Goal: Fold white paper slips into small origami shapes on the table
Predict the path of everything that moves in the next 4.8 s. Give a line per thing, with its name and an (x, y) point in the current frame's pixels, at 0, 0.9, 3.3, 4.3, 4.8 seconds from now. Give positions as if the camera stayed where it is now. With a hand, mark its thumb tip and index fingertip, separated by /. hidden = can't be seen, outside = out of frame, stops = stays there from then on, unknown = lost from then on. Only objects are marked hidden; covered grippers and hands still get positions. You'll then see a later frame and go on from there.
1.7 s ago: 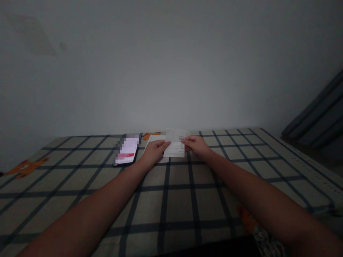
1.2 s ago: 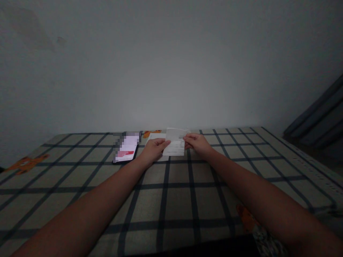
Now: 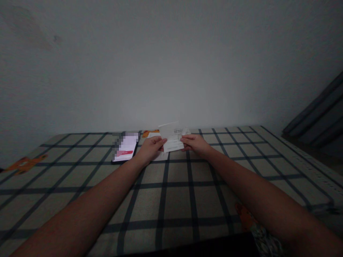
white printed paper slip: (171, 137) (169, 134) (175, 148) stops
right hand: (181, 141)/(178, 141) (180, 142)/(179, 140) (184, 136)/(184, 137) (183, 135)/(181, 140) (185, 136)/(182, 133)

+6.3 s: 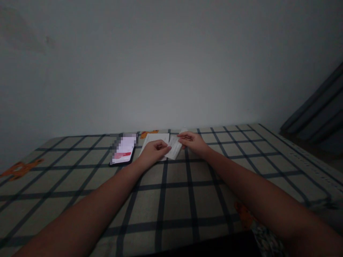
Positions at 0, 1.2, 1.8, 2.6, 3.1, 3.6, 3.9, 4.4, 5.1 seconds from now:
left hand: (171, 148)/(168, 151) (171, 144)/(171, 146) stops
right hand: (180, 141)/(178, 137) (178, 143)/(180, 148) (178, 143)/(179, 148) (178, 143)/(179, 139) (179, 144)/(179, 144) (179, 143)/(179, 140) (179, 141)/(180, 141) (180, 141)/(181, 143) (179, 142)/(180, 145)

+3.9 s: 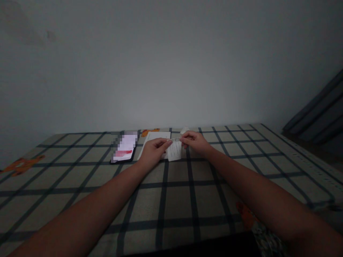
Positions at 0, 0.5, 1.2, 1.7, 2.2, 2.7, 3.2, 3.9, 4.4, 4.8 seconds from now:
left hand: (172, 143)/(172, 143) (172, 143)/(172, 145) (171, 142)/(172, 145) (174, 146)/(172, 153) (173, 145)/(169, 152) (173, 147)/(172, 157) (172, 147)/(173, 156) (170, 144)/(172, 145) (170, 142)/(169, 145) (175, 147)/(174, 149)
right hand: (181, 140)/(181, 140) (182, 140)/(183, 141) (181, 141)/(182, 144) (182, 139)/(183, 142) (180, 142)/(182, 145) (181, 139)/(180, 142) (180, 142)/(180, 145) stops

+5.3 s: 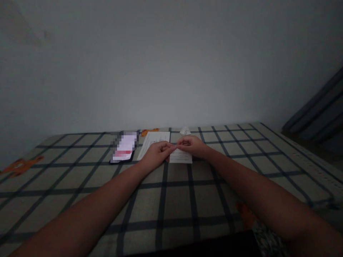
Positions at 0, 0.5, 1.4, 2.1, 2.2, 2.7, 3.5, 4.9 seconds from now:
white printed paper slip: (181, 155) (178, 154) (177, 151) (181, 153) (182, 151) (180, 147) (175, 146) (170, 139)
left hand: (175, 149)/(175, 151) (173, 147)/(171, 150) (171, 146)/(171, 147) (171, 148)/(173, 149) (170, 147)/(171, 148) (170, 143)/(170, 147) (167, 140)/(165, 147) (167, 141)/(167, 136)
right hand: (178, 148)/(178, 148) (179, 147)/(179, 147) (181, 146)/(180, 146) (182, 145)/(187, 146) (183, 144)/(188, 145) (182, 141)/(182, 140) (179, 148)/(175, 146) (176, 153)/(175, 150)

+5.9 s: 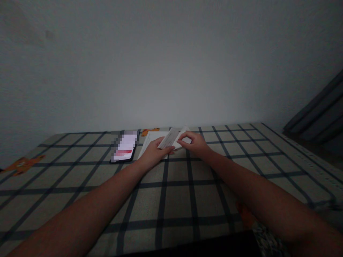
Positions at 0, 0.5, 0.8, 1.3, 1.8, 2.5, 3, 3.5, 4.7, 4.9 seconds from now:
white printed paper slip: (174, 139) (172, 141) (170, 139) (175, 149) (175, 151) (177, 151) (174, 146) (175, 147) (176, 149) (177, 149)
left hand: (174, 148)/(175, 141) (172, 146)/(172, 142) (172, 143)/(172, 138) (169, 148)/(173, 139) (174, 148)/(175, 149) unknown
right hand: (180, 142)/(179, 140) (178, 142)/(180, 129) (177, 142)/(176, 141) (180, 145)/(177, 143) (178, 146)/(180, 147) stops

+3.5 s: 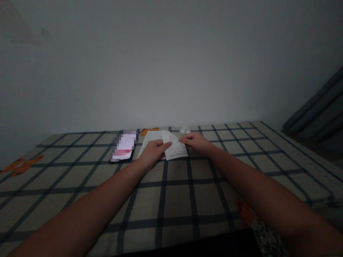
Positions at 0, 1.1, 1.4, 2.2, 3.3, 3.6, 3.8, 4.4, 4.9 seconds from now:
white printed paper slip: (174, 146) (176, 149) (176, 149) (178, 152) (177, 161) (178, 157) (178, 155) (175, 149) (174, 147)

